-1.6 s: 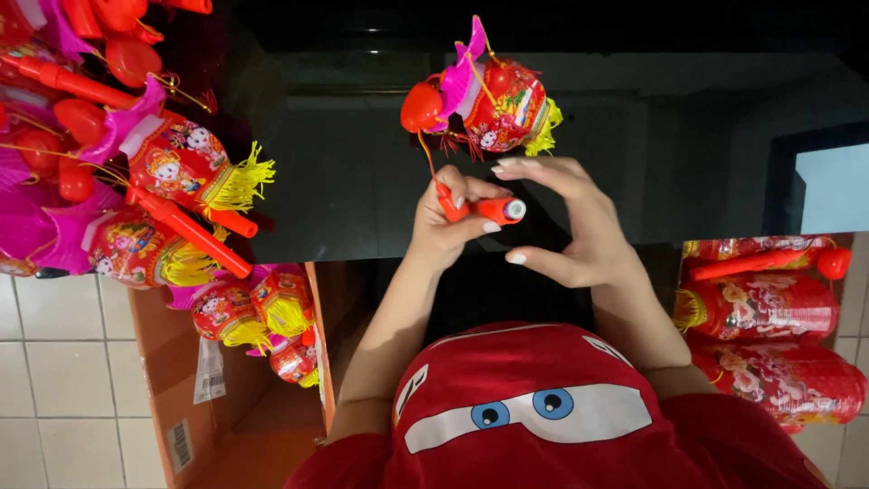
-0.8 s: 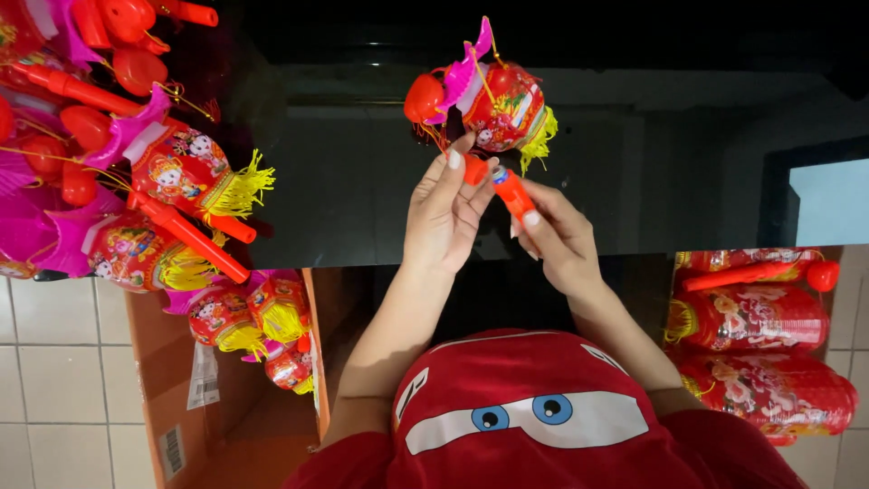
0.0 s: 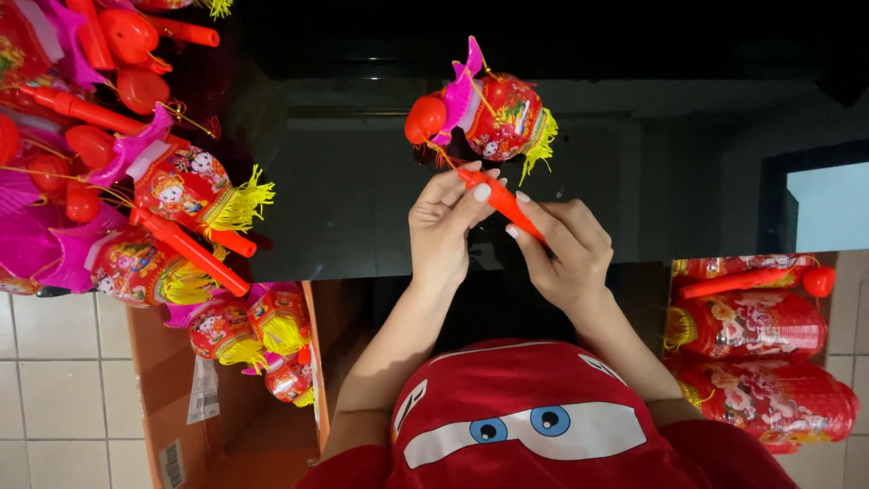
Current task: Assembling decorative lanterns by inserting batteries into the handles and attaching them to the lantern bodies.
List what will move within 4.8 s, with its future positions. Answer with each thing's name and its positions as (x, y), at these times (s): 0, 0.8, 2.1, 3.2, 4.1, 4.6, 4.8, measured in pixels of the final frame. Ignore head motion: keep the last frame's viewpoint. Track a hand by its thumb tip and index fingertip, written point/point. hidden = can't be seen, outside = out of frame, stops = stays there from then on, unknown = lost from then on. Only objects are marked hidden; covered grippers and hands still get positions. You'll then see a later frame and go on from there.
red lantern with pink roof and yellow tassel: (501, 117) (501, 117) (501, 117) (501, 117) (497, 221) (463, 165) (474, 170)
red plastic handle tube: (517, 215) (524, 222) (526, 227) (515, 241) (600, 167) (542, 174) (545, 172)
left hand: (487, 187)/(477, 165) (488, 193)/(475, 171) (497, 211)/(494, 173) (492, 217)/(492, 179) (509, 278)/(502, 192) (482, 203)/(451, 142) (495, 215)/(459, 143)
right hand: (514, 222)/(518, 201) (512, 231)/(527, 208) (508, 254)/(530, 212) (524, 231)/(497, 227) (643, 157)/(572, 201) (553, 163)/(523, 158) (563, 166)/(526, 175)

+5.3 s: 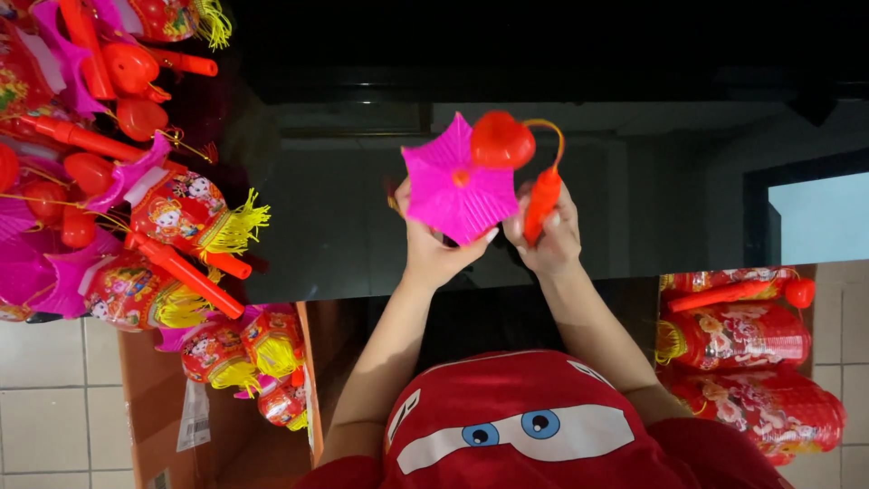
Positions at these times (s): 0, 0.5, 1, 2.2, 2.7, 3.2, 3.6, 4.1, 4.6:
red lantern with pink roof and yellow tassel: (459, 193) (458, 182) (434, 177) (447, 182) (464, 181) (514, 192) (534, 223) (554, 205) (544, 185)
red plastic handle tube: (540, 209) (540, 224) (530, 213) (540, 208) (589, 187) (674, 169) (685, 119) (700, 103) (692, 111)
left hand: (491, 239)/(426, 171) (486, 222)/(436, 159) (476, 222)/(417, 177) (479, 230)/(429, 183) (489, 235)/(430, 170) (448, 277)/(400, 140) (496, 251)/(522, 147) (485, 246)/(486, 180) (486, 215)/(479, 209)
right hand: (554, 209)/(525, 197) (559, 231)/(516, 228) (545, 209)/(507, 210) (561, 207)/(524, 210) (595, 203)/(583, 183) (722, 177)/(644, 173) (737, 111)/(658, 136) (757, 80)/(691, 74) (759, 83)/(673, 120)

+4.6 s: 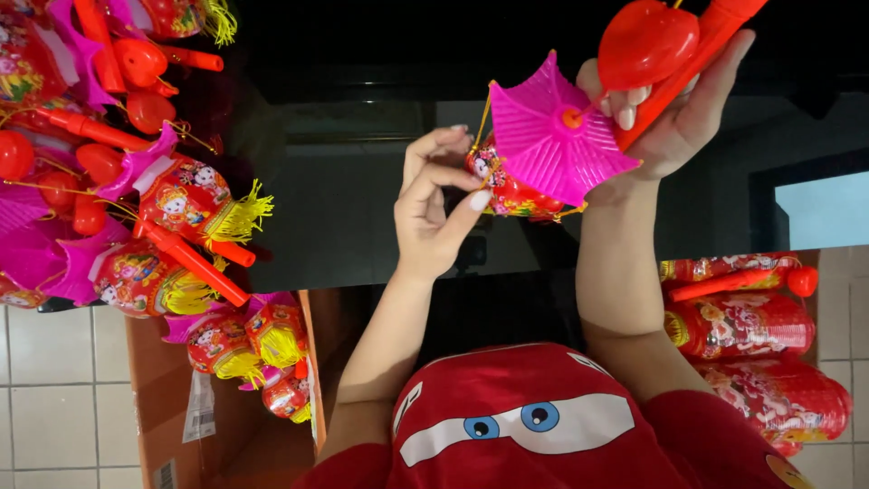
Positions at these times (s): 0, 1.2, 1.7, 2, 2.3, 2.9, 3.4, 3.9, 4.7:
red lantern with pink roof and yellow tassel: (538, 160) (563, 238) (545, 219) (497, 169) (483, 160) (450, 155) (462, 164) (471, 163) (440, 143)
red plastic handle tube: (679, 79) (791, 101) (763, 88) (653, 103) (639, 118) (601, 170) (521, 177) (526, 187) (551, 188)
left hand: (482, 192)/(476, 187) (525, 212)/(540, 166) (496, 206)/(506, 183) (510, 260)/(457, 132) (497, 224)/(463, 147) (449, 201)/(447, 163) (477, 212)/(470, 160) (474, 221)/(469, 206) (542, 257)/(540, 205)
right hand: (742, 48)/(660, 89) (772, 146)/(740, 149) (747, 133)/(697, 135) (704, 94)/(642, 107) (688, 110)/(608, 115) (622, 171)/(571, 166) (538, 162)/(502, 166) (542, 174)/(511, 165) (566, 174)/(537, 181)

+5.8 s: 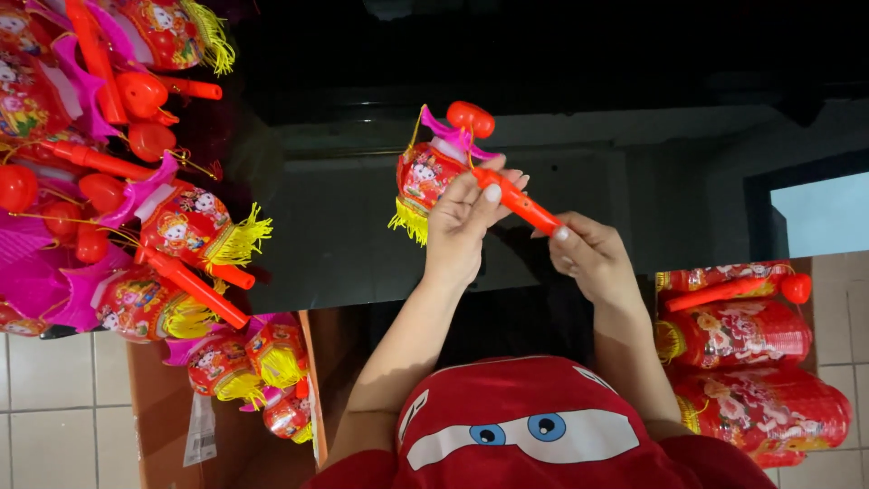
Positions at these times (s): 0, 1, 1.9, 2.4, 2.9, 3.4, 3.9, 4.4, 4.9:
red plastic handle tube: (524, 206) (535, 215) (532, 215) (534, 214) (522, 231) (489, 296) (522, 160) (535, 129) (525, 132)
blue and white AA battery: hidden hidden hidden hidden (464, 197) (470, 214) (475, 225) (461, 219) (483, 216)
blue and white AA battery: hidden hidden hidden hidden hidden hidden (487, 239) (477, 219) (494, 206)
left hand: (495, 190)/(495, 161) (475, 196)/(478, 173) (466, 195)/(471, 170) (460, 191)/(467, 166) (435, 174)/(454, 158) (445, 167)/(468, 163) (470, 172)/(495, 175) (456, 169)/(481, 159) (468, 166)/(481, 154)
right hand: (557, 228)/(539, 227) (557, 235)/(558, 223) (551, 239)/(563, 207) (549, 242)/(557, 209) (534, 255)/(545, 240) (500, 332)/(487, 337) (537, 107)/(527, 115) (527, 159)/(529, 146) (506, 178)/(503, 146)

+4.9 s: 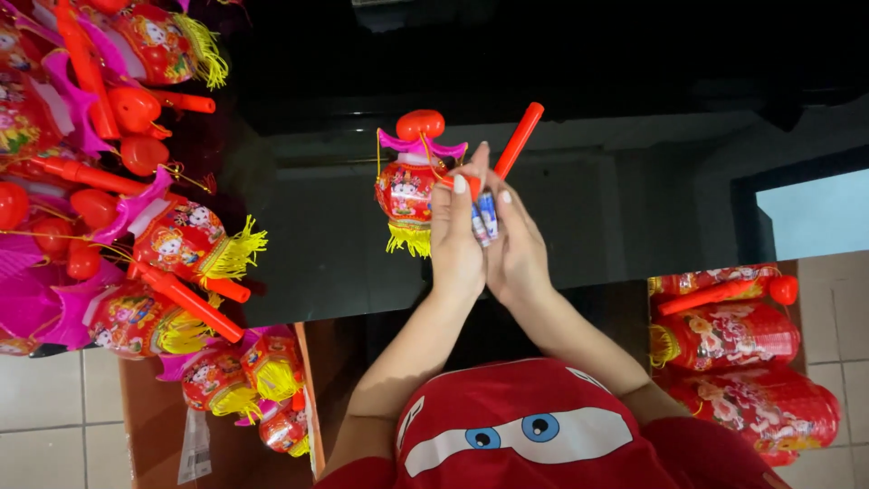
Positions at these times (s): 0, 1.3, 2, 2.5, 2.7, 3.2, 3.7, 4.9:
red plastic handle tube: (517, 141) (518, 139) (508, 219) (506, 219) (518, 228) stops
blue and white AA battery: (478, 225) hidden (528, 183) stops
blue and white AA battery: (489, 216) hidden (571, 165) stops
left hand: (462, 176)/(474, 164) (442, 184)/(448, 175) (438, 183)/(442, 172) (447, 188)/(448, 170) (453, 189)/(452, 168) (455, 194)/(453, 171) stops
right hand: (500, 187)/(496, 156) (487, 152)/(524, 124) (523, 235)/(535, 216) (524, 244)/(530, 232) (537, 255)/(544, 225) (527, 258)/(540, 232) (529, 251)/(545, 224) (524, 245)/(536, 227)

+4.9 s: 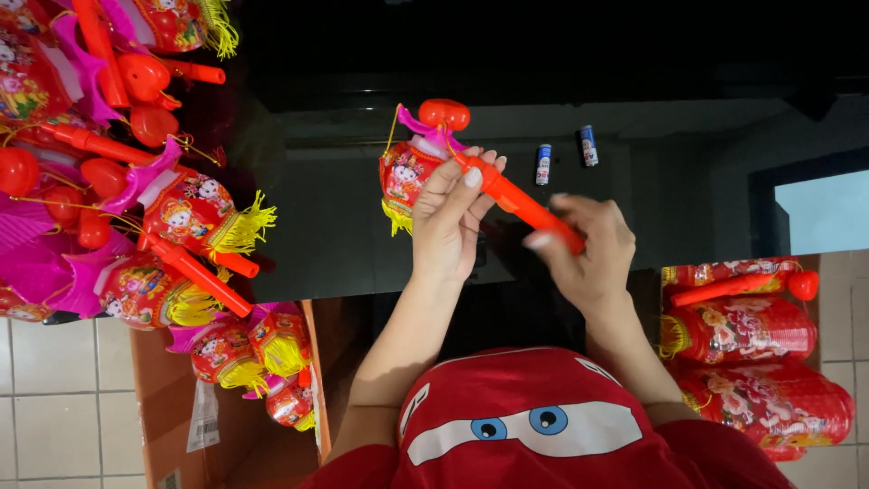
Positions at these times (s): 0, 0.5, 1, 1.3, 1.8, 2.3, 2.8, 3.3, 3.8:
red lantern with pink roof and yellow tassel: (413, 171) (413, 171) (413, 171) (413, 171) (484, 198) (488, 195) (486, 223) (361, 249) (231, 424)
red plastic handle tube: (535, 215) (533, 214) (533, 212) (521, 206) (568, 161) (613, 105) (608, 114) (415, 185) (275, 393)
left hand: (476, 175)/(475, 150) (478, 176)/(477, 152) (487, 182)/(484, 153) (495, 196)/(483, 153) (493, 250)/(418, 127) (516, 255)/(490, 183) (487, 275)/(462, 181) (386, 288)/(325, 239) (236, 431)/(204, 424)
right hand: (538, 228)/(552, 210) (515, 233)/(548, 202) (515, 225)/(536, 204) (543, 214)/(522, 228) (599, 177)/(544, 172) (643, 121)/(575, 118) (627, 135)/(544, 101) (422, 204)/(405, 191) (279, 404)/(273, 393)

